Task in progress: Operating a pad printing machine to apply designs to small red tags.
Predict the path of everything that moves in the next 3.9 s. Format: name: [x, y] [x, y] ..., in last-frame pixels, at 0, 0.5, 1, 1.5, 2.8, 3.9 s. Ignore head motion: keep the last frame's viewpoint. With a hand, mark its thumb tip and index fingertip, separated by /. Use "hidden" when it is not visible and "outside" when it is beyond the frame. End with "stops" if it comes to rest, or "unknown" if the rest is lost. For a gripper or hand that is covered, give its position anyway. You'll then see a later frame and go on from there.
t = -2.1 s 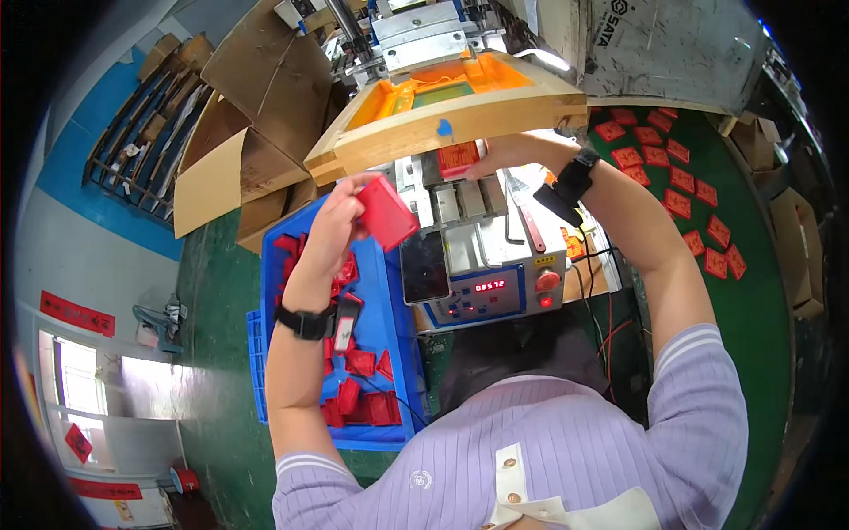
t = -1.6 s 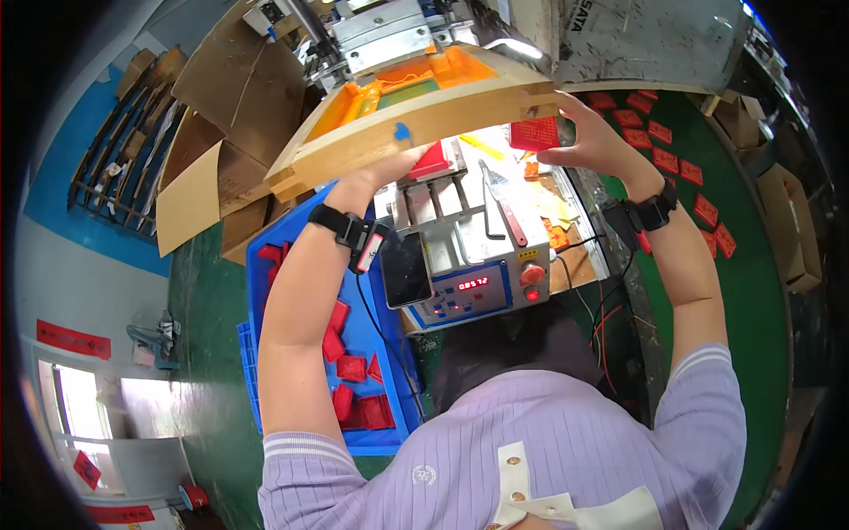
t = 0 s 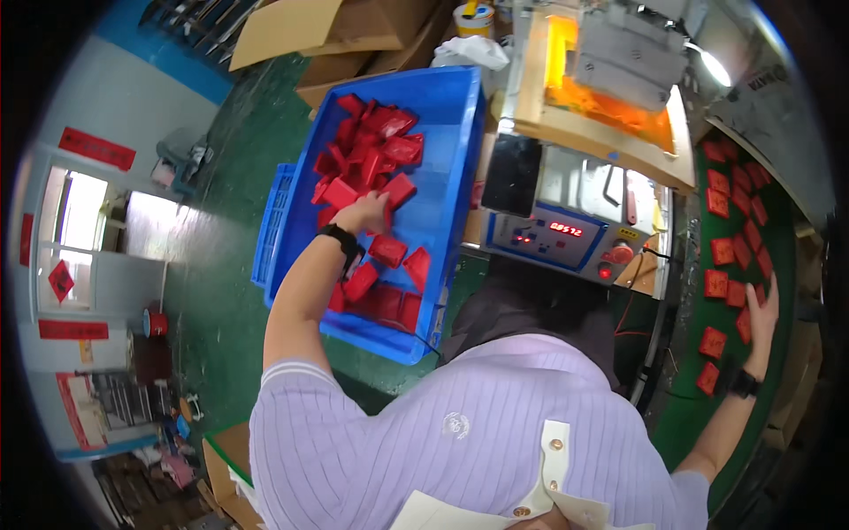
red rectangular tag: hidden hidden [598, 94] [683, 121] [761, 289] hidden
red rectangular tag: hidden [371, 167] [476, 115] [600, 97] hidden [597, 101]
left hand: [386, 223]/[384, 190] [376, 179]/[371, 164] [463, 83]/[474, 80] [619, 82]/[602, 66] [399, 182]/[396, 164] [396, 118]/[393, 105]
right hand: [754, 294]/[774, 279] [696, 195]/[711, 161] [616, 127]/[621, 80] [680, 141]/[693, 92] [763, 293]/[777, 292] [633, 134]/[637, 86]

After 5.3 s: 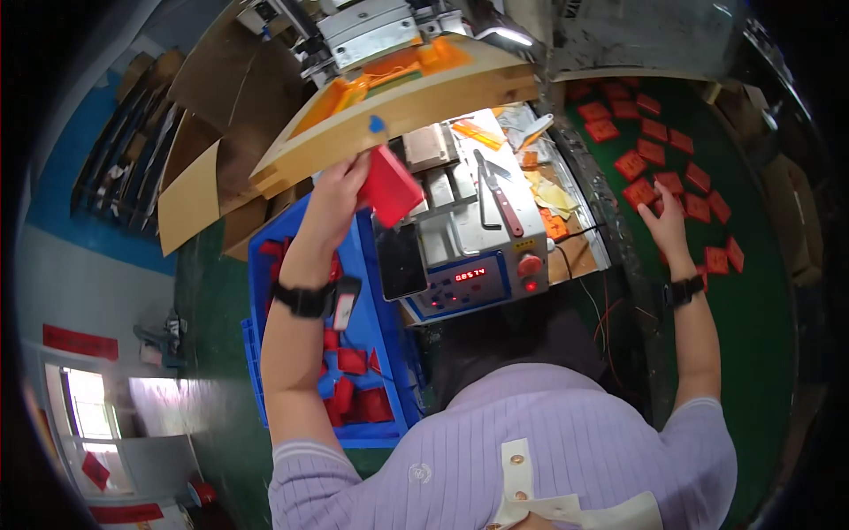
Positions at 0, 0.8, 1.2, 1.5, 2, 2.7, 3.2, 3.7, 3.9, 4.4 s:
red rectangular tag: [641, 195] [641, 240] stops
red rectangular tag: [390, 185] [419, 150] [419, 150] [419, 150] hidden hidden [474, 124] [614, 165] [653, 227] [687, 300]
red rectangular tag: hidden hidden hidden hidden [339, 298] [333, 249] [407, 161] [428, 150] stops
left hand: [363, 157]/[373, 147] [444, 256]/[463, 243] [316, 263]/[309, 251] [337, 287]/[324, 266] [355, 306]/[350, 297] [307, 236]/[316, 218] [395, 133]/[398, 123] [445, 175]/[439, 138] [413, 243]/[431, 239] [350, 248]/[338, 251]
right hand: [642, 206]/[657, 183] [607, 222]/[609, 212] [613, 216]/[612, 211] [617, 215]/[615, 211] [613, 216]/[611, 212] [480, 160]/[469, 112] [490, 147]/[481, 95] [616, 198]/[618, 143] [651, 251]/[663, 212] [685, 268]/[703, 244]

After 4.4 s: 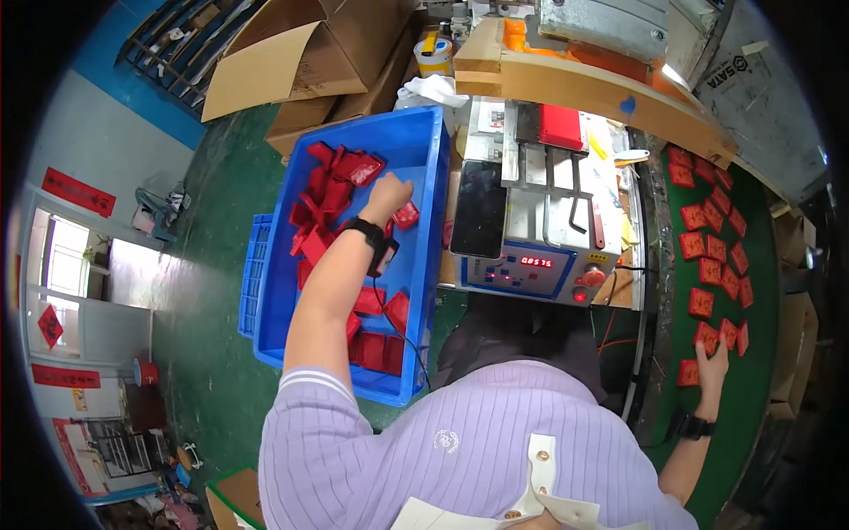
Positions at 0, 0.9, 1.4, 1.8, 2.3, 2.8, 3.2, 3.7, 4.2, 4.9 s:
red rectangular tag: [690, 374] hidden hidden hidden hidden hidden [692, 355] stops
red rectangular tag: [560, 126] [560, 126] [560, 126] [567, 127] [658, 151] [710, 221] [723, 383] hidden hidden hidden
red rectangular tag: hidden [386, 185] [460, 158] [532, 135] [557, 134] [563, 126] [563, 126] hidden hidden [568, 127]
red rectangular tag: hidden hidden hidden hidden hidden hidden [369, 237] [379, 234] [393, 232] [454, 143]
left hand: [414, 182]/[398, 180] [381, 163]/[380, 162] [442, 125]/[456, 121] [525, 93]/[530, 89] [563, 114]/[554, 103] [548, 214]/[560, 207] [382, 179]/[378, 174] [383, 259]/[378, 217] [390, 239]/[387, 213] [437, 121]/[440, 109]
right hand: [702, 346]/[724, 334] [623, 175]/[625, 147] [577, 163]/[584, 104] [562, 146]/[568, 97] [654, 164]/[661, 119] [701, 243]/[717, 208] [719, 379]/[729, 380] [731, 305]/[746, 296] [657, 186]/[667, 160] [571, 148]/[574, 102]

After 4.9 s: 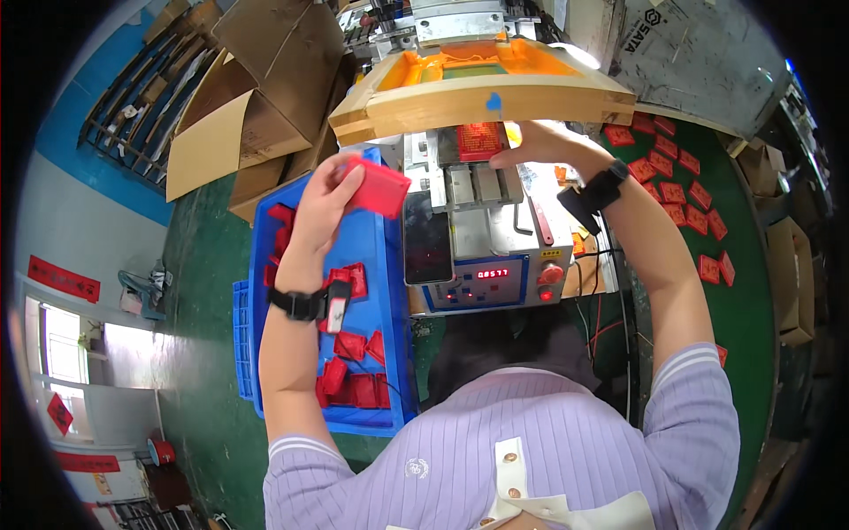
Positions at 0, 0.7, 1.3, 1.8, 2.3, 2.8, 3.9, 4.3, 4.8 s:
red rectangular tag: [480, 140] [590, 136] [699, 273] hidden hidden hidden hidden hidden hidden
red rectangular tag: [377, 187] [482, 149] [478, 138] hidden hidden hidden [608, 154] [737, 277] [714, 332]
red rectangular tag: hidden hidden hidden hidden hidden [332, 240] [489, 146] [495, 134] hidden
left hand: [358, 170]/[361, 158] [483, 136]/[480, 123] [331, 224]/[335, 251] [344, 284]/[336, 257] [343, 281]/[337, 263] [316, 222]/[319, 211] [484, 159]/[489, 131] [386, 252]/[397, 212] [329, 254]/[326, 237]
right hand: [492, 158]/[488, 113] [587, 153]/[596, 105] [686, 277]/[701, 262] [698, 244]/[715, 232] [625, 192]/[633, 165] [547, 154]/[542, 121] [600, 186]/[610, 130] [728, 280]/[743, 275] [718, 251]/[720, 244]

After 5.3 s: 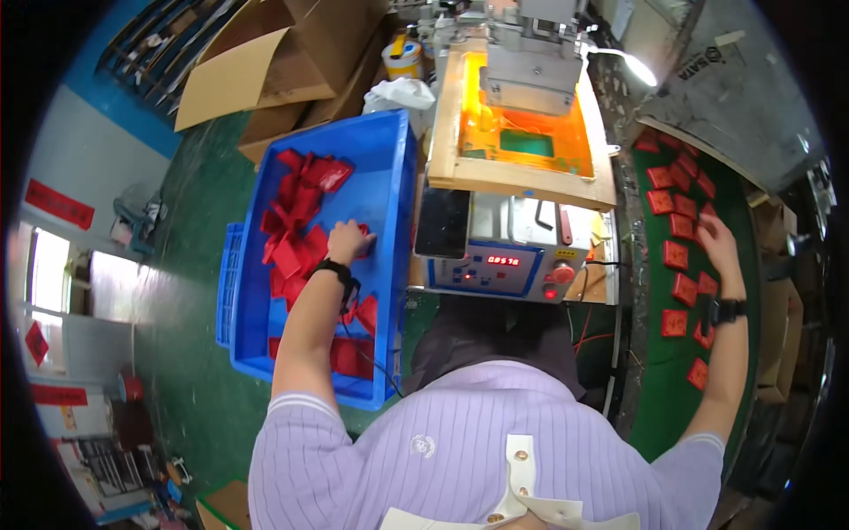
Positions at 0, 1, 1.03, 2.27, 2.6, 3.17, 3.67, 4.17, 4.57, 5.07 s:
red rectangular tag: hidden [532, 121] [539, 123] hidden [723, 301] [725, 334] hidden hidden hidden hidden
red rectangular tag: [361, 241] [494, 131] [500, 130] [517, 126] hidden hidden hidden [523, 115] [710, 273] hidden
red rectangular tag: hidden hidden hidden hidden hidden hidden [354, 218] [351, 222] [339, 195] [519, 128]
left hand: [373, 238]/[353, 228] [478, 94]/[485, 86] [481, 91]/[487, 83] [327, 151]/[338, 143] [323, 183]/[318, 171] [349, 183]/[347, 175] [355, 225]/[353, 205] [348, 226]/[346, 219] [331, 179]/[334, 165] [511, 92]/[513, 84]
right hand: [703, 229]/[703, 216] [523, 143]/[522, 93] [532, 137]/[529, 92] [723, 319]/[721, 306] [722, 295]/[740, 298] [737, 288]/[746, 277] [609, 181]/[611, 157] [528, 147]/[525, 108] [702, 289]/[720, 269] [728, 304]/[743, 300]

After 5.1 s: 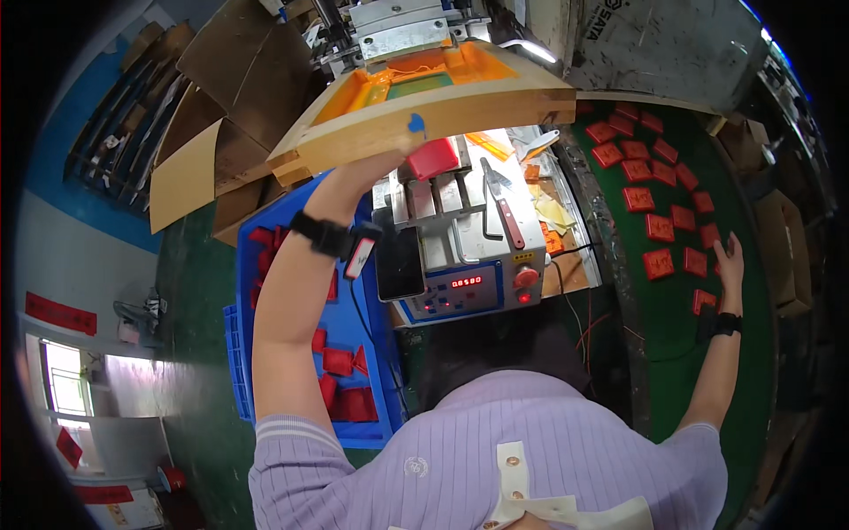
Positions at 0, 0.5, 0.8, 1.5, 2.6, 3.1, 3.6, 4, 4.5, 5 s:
red rectangular tag: [432, 158] [437, 151] [437, 151] hidden [441, 150] [540, 136] [601, 195] [685, 303] [673, 326] [673, 326]
red rectangular tag: hidden hidden hidden [341, 284] [357, 216] [432, 157] [434, 146] [434, 146] hidden hidden
left hand: [417, 126]/[421, 115] [465, 253]/[475, 231] [322, 241]/[327, 260] [345, 296]/[331, 273] [335, 191]/[347, 175] [432, 131]/[426, 115] [469, 196]/[476, 169] [275, 251]/[292, 272] [314, 294]/[311, 295] [314, 282]/[304, 272]
right hand: [718, 244]/[732, 235] [653, 190]/[656, 165] [648, 196]/[646, 178] [640, 203]/[637, 187] [452, 171]/[438, 123] [544, 156]/[544, 96] [603, 225]/[611, 168] [677, 309]/[692, 289] [670, 263]/[681, 238] [590, 194]/[592, 167]

